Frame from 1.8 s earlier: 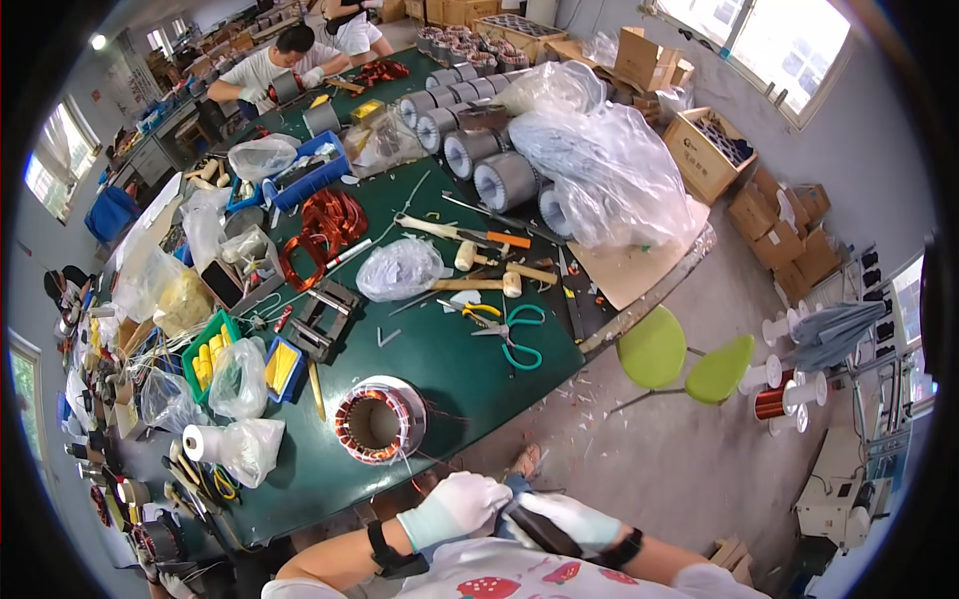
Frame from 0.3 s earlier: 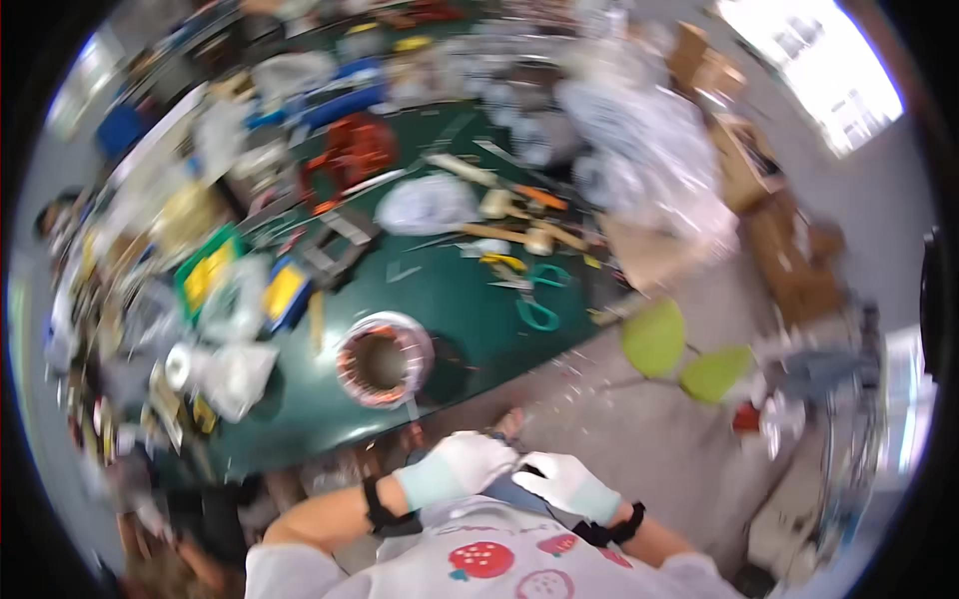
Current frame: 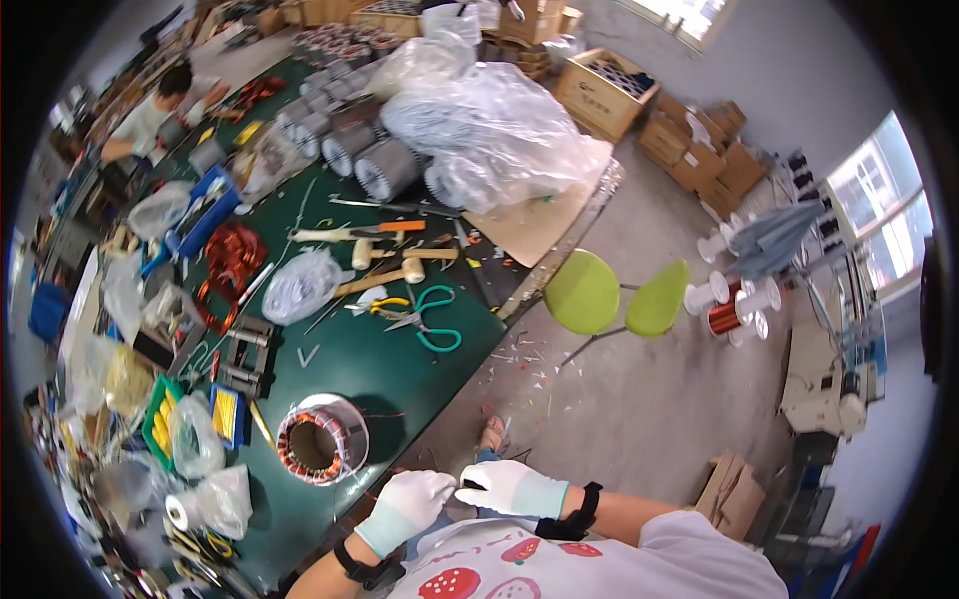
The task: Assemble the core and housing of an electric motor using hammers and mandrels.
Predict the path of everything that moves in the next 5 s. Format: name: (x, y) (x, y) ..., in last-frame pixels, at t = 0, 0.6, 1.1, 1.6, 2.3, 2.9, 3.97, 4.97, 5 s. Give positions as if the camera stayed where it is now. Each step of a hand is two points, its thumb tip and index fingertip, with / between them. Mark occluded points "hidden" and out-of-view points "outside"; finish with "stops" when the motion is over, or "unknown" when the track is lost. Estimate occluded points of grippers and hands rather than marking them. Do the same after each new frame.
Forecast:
dark rectangular sanding block: (474, 485) (518, 433) (564, 340) (536, 315) (528, 362) (550, 409) (521, 451) (546, 431) (553, 423)
small clear bag of white pieces: (132, 485) (132, 485) (132, 485) (132, 485) (132, 485) (132, 485) (159, 470) (115, 405) (121, 397)
left hand: (450, 492)/(451, 487) (434, 459)/(434, 456) (436, 458)/(434, 459) (433, 469)/(431, 467) (438, 472)/(436, 469) (297, 492)/(280, 469) (156, 473)/(152, 464) unknown
right hand: (463, 496)/(473, 489) (508, 440)/(511, 436) (562, 298)/(547, 313) (543, 278)/(527, 293) (530, 324)/(515, 343) (546, 365)/(533, 378) (519, 409)/(515, 432) (551, 392)/(536, 406) (555, 384)/(540, 398)

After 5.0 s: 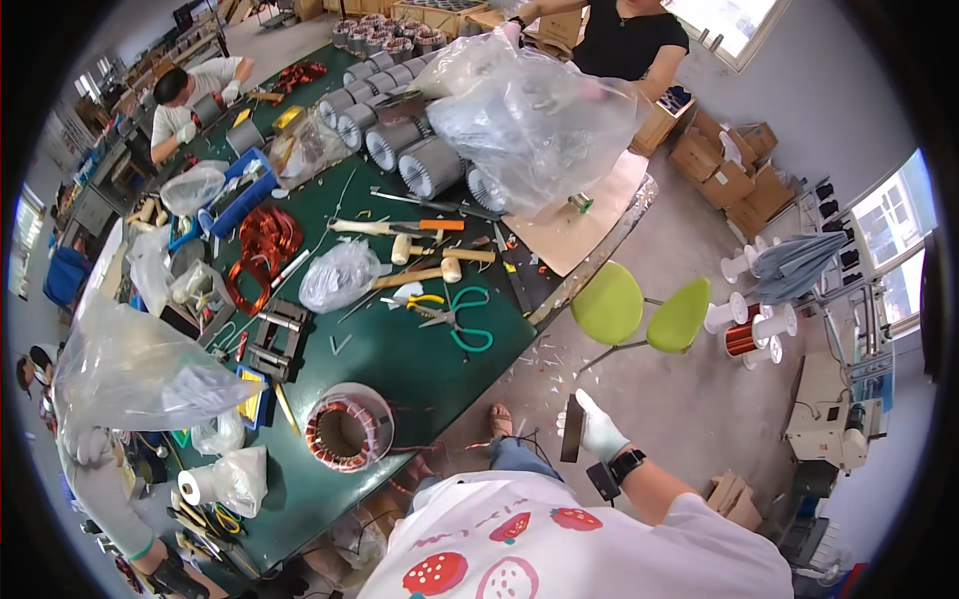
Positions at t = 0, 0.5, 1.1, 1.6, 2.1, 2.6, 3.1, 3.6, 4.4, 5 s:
dark rectangular sanding block: (572, 428) (620, 383) (628, 390) (646, 291) (644, 292) (583, 276) (625, 283) (636, 308) (633, 300) (632, 299)
small clear bag of white pieces: (150, 374) (457, 189) (533, 248) (588, 213) (567, 226) stops
large translucent plastic bag: (536, 127) (536, 127) (536, 127) (536, 127) (536, 127) (536, 148) (518, 129) (517, 160) stops
left hand: (66, 444)/(73, 451) (316, 148)/(316, 118) (512, 229)/(512, 223) (588, 169)/(584, 172) (544, 191)/(540, 191) (524, 142)/(525, 151) (491, 50)/(477, 37) (536, 149)/(541, 137) (432, 55)/(428, 59) (457, 103)/(452, 94)
right hand: (579, 392)/(563, 404) (631, 349)/(615, 362) (644, 356)/(628, 368) (652, 262)/(640, 273) (643, 262)/(632, 275) (569, 273)/(558, 259) (611, 263)/(604, 272) (630, 285)/(622, 294) (626, 278)/(618, 287) (625, 275)/(617, 283)

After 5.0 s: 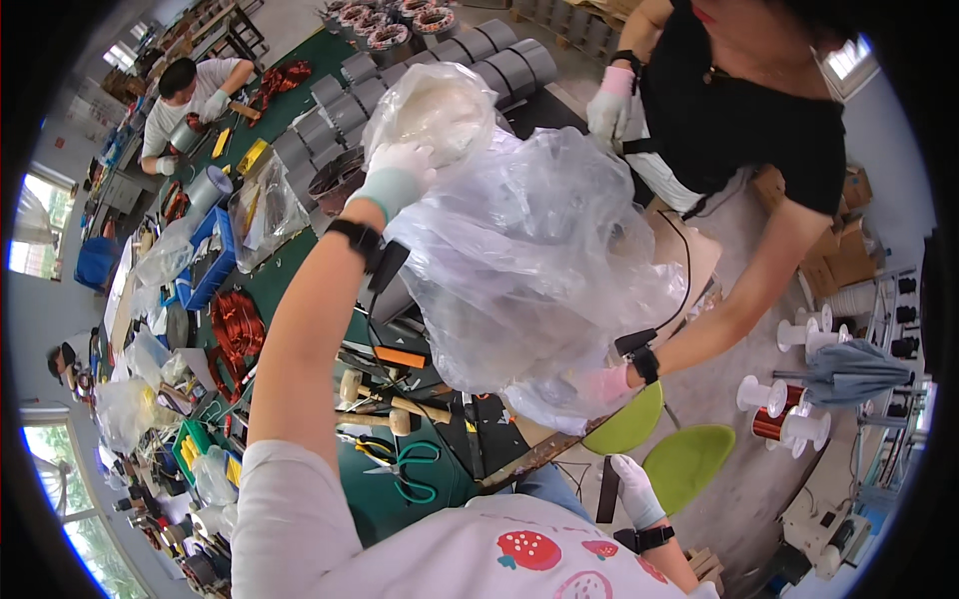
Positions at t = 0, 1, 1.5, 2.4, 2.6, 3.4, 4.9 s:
dark rectangular sanding block: (608, 490) (611, 517) (624, 504) (620, 474) (593, 473) (465, 547) (419, 597)
large translucent plastic bag: (532, 255) (541, 267) (398, 180) (512, 317) stops
clear bag with a cream-colored roll: (433, 120) (434, 92) (434, 92) (434, 92) (434, 92) (434, 92) hidden
left hand: (430, 167)/(427, 147) (480, 233)/(481, 221) (168, 162)/(189, 145) (458, 549)/(454, 524) (441, 571)/(432, 550) outside (398, 588)/(401, 586)
right hand: (616, 457)/(606, 456) (624, 489)/(613, 488) (640, 477)/(626, 475) (619, 445)/(608, 447) (583, 445)/(576, 447) (438, 530)/(440, 522) outside/(420, 593)

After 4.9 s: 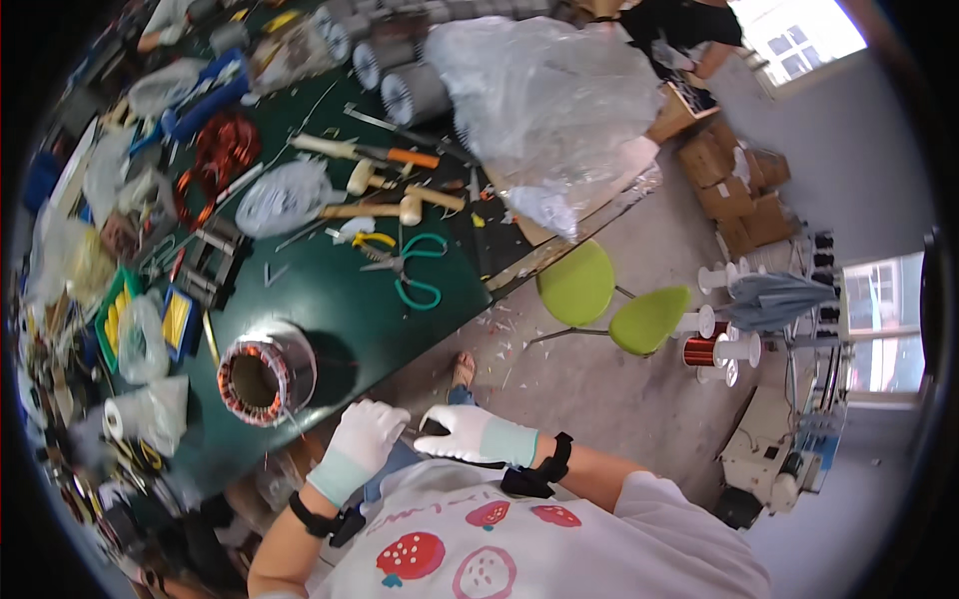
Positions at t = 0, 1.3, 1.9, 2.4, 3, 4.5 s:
dark rectangular sanding block: (436, 430) (459, 442) (453, 456) (466, 436) (481, 450) (473, 394)
left hand: (401, 429)/(405, 424) (415, 428)/(419, 424) (400, 427)/(402, 423) (401, 431)/(402, 428) (403, 430)/(405, 426) (280, 373)/(285, 373)
right hand: (419, 447)/(432, 432) (443, 411)/(440, 436) (425, 427)/(425, 442) (436, 447)/(444, 432) (429, 431)/(438, 433) (460, 343)/(445, 368)

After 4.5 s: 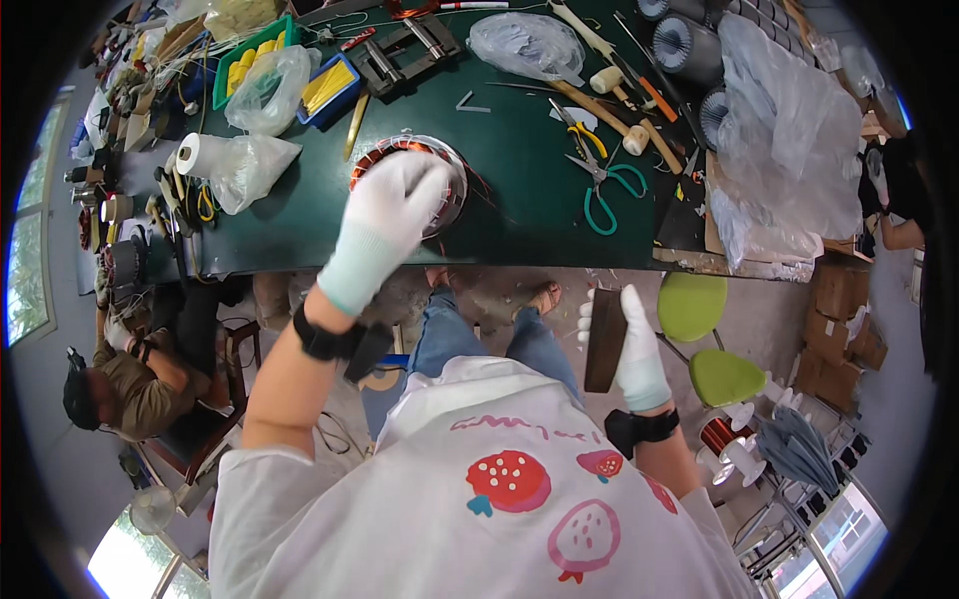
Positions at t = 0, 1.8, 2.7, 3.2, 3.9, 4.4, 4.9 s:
dark rectangular sanding block: (604, 340) (558, 351) (647, 441) (672, 411) (571, 313) (504, 320) (531, 320)
small clear bag of white pieces: (754, 225) (754, 225) (776, 223) (764, 262) (166, 277) (125, 131) (167, 137)
left hand: (461, 200)/(457, 203) (407, 203)/(406, 183) (798, 242)/(809, 230) (737, 277)/(742, 273) (72, 290)/(76, 285) (74, 168)/(72, 163) (249, 208)/(256, 187)
right hand: (628, 290)/(593, 300) (567, 304)/(545, 307) (680, 417)/(661, 410) (700, 391)/(672, 389) (584, 256)/(559, 272) (516, 269)/(496, 281) (544, 269)/(527, 276)

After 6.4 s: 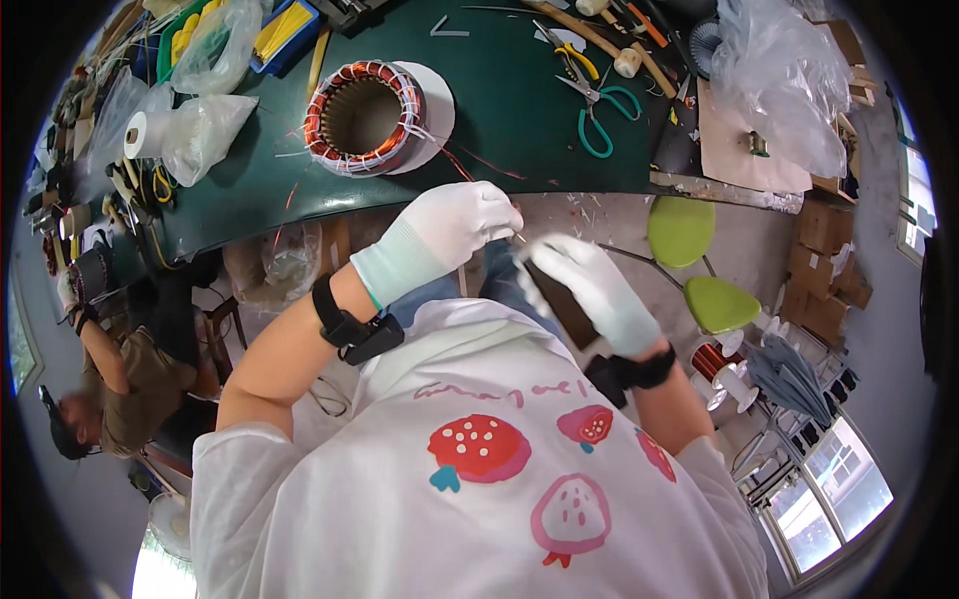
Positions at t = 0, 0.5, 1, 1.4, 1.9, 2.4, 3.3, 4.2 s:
dark rectangular sanding block: (560, 302) (547, 295) (592, 312) (547, 283) (585, 313) (558, 294) (553, 246) (561, 275)
left hand: (496, 235)/(510, 224) (507, 229)/(519, 223) (510, 228)/(516, 224) (508, 223)/(514, 216) (507, 227)/(513, 220) (514, 234)/(517, 225) (522, 230)/(524, 225) (521, 213)/(523, 210)
right hand: (542, 254)/(526, 271) (534, 236)/(515, 257) (546, 257)/(535, 271) (528, 237)/(528, 247) (543, 261)/(540, 263) (549, 239)/(524, 266) (539, 247)/(541, 238) (533, 230)/(531, 241)

